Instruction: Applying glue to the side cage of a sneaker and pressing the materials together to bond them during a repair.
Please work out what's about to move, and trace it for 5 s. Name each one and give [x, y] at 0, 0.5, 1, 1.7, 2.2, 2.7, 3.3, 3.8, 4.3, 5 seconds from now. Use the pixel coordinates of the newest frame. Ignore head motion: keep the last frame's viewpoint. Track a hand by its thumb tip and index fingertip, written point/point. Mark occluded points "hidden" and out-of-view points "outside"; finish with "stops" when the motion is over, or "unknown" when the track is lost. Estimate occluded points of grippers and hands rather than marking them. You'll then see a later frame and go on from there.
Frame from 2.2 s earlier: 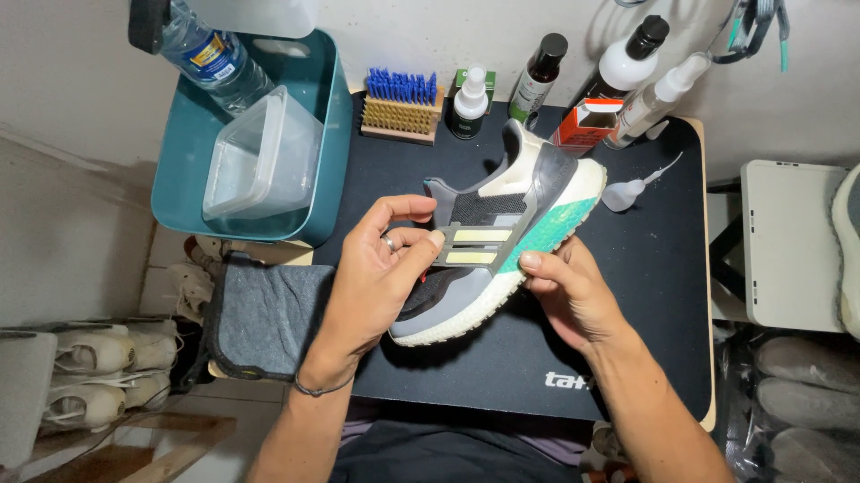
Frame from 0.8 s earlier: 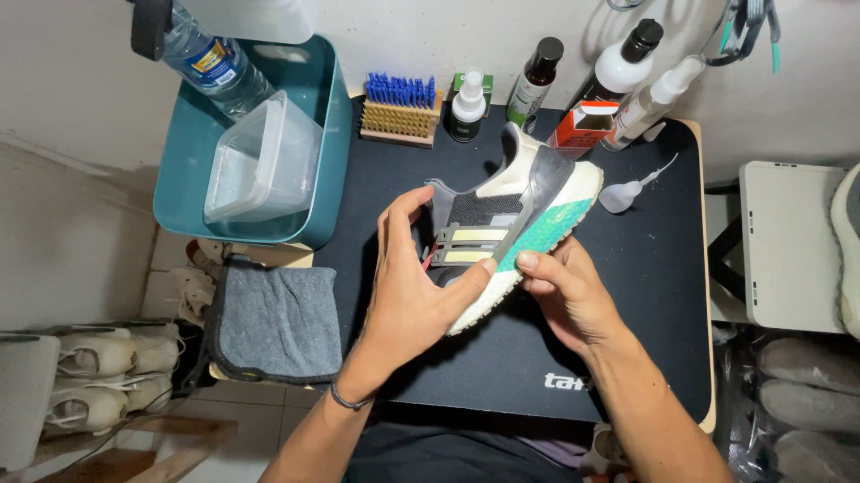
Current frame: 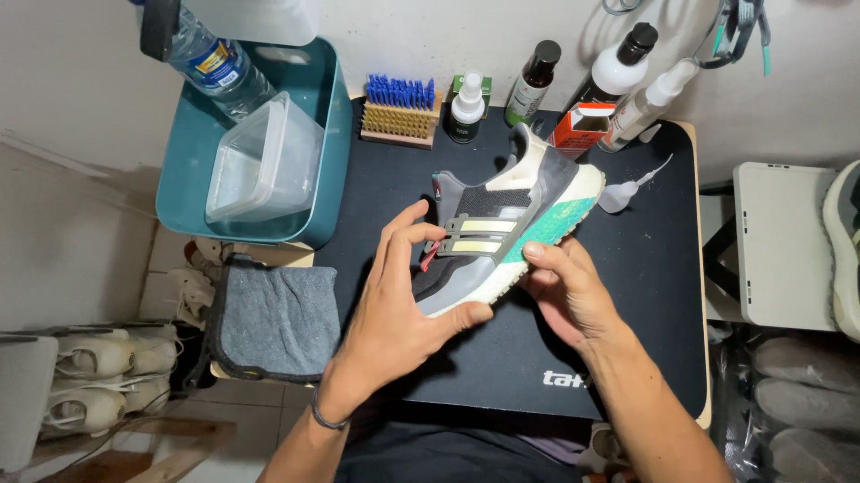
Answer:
gray sneaker with teal and white sole: [500, 235] [492, 248] [496, 244] [501, 243] [505, 247] [506, 247] [505, 251] [507, 252] stops
left hand: [487, 313]/[439, 236] [455, 323]/[444, 281] [446, 279]/[446, 267] [457, 267]/[461, 241] [463, 279]/[469, 253] [462, 284]/[470, 258] [469, 293]/[474, 266] [469, 291]/[474, 264] [469, 295]/[477, 268] [473, 302]/[477, 265]
right hand: [524, 248]/[512, 220] [512, 267]/[498, 268] [532, 298]/[533, 317] [503, 288]/[519, 259] [484, 310]/[498, 273] [490, 318]/[513, 265] [502, 309]/[497, 281] [497, 317]/[501, 282] [504, 317]/[513, 274] [506, 322]/[512, 284]

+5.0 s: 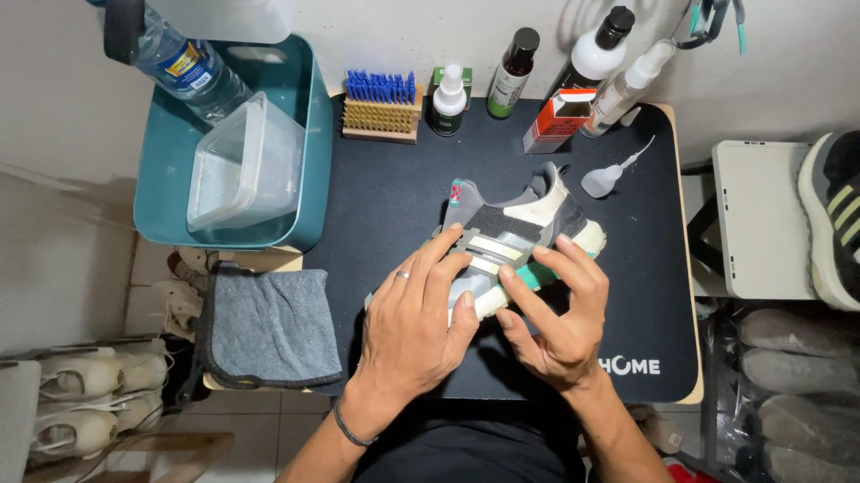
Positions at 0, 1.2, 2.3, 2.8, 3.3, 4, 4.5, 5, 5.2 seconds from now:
gray sneaker with teal and white sole: [499, 247] [504, 265] [500, 286] [491, 278] [484, 275] [484, 274] [494, 275] stops
small pale yellow stripe piece: hidden hidden [546, 277] [546, 277] [561, 260] [580, 237] [554, 223] [514, 220] [511, 217]
left hand: [466, 294]/[467, 256] [477, 312]/[461, 249] [459, 329]/[463, 247] [462, 343]/[467, 229] [456, 336]/[465, 225] [446, 316]/[449, 237] [436, 265]/[456, 245] [434, 250]/[454, 246] [434, 249]/[453, 247]
right hand: [500, 311]/[504, 273] [526, 294]/[563, 257] [591, 276]/[589, 245] [550, 280]/[551, 262] [510, 299]/[544, 299] [580, 260]/[585, 263] [551, 234]/[538, 214] [536, 218]/[519, 199] [528, 208]/[505, 196]

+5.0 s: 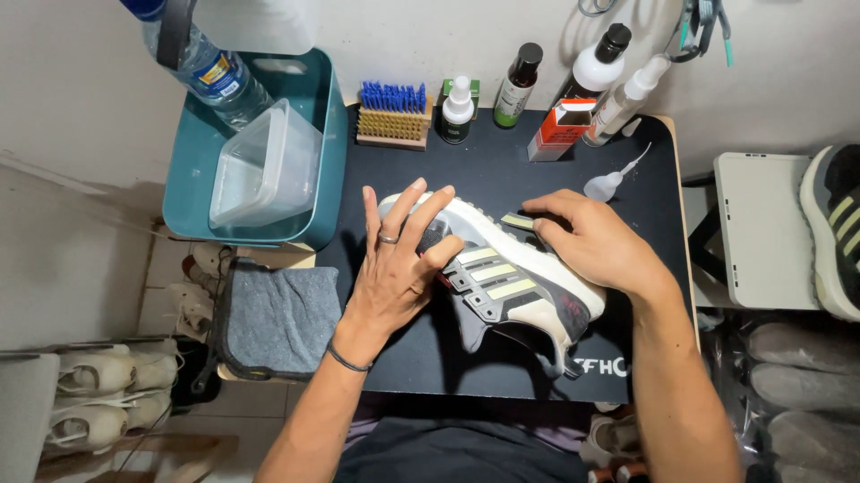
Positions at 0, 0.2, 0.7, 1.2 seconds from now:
gray sneaker with teal and white sole: [500, 276] [500, 275] [505, 282] [513, 245]
left hand: [444, 248]/[462, 243] [443, 246]/[461, 244] [462, 233]/[474, 229] [461, 157]/[463, 163]
right hand: [541, 220]/[524, 202] [533, 209]/[511, 198] [507, 229]/[468, 192] [534, 205]/[509, 165]

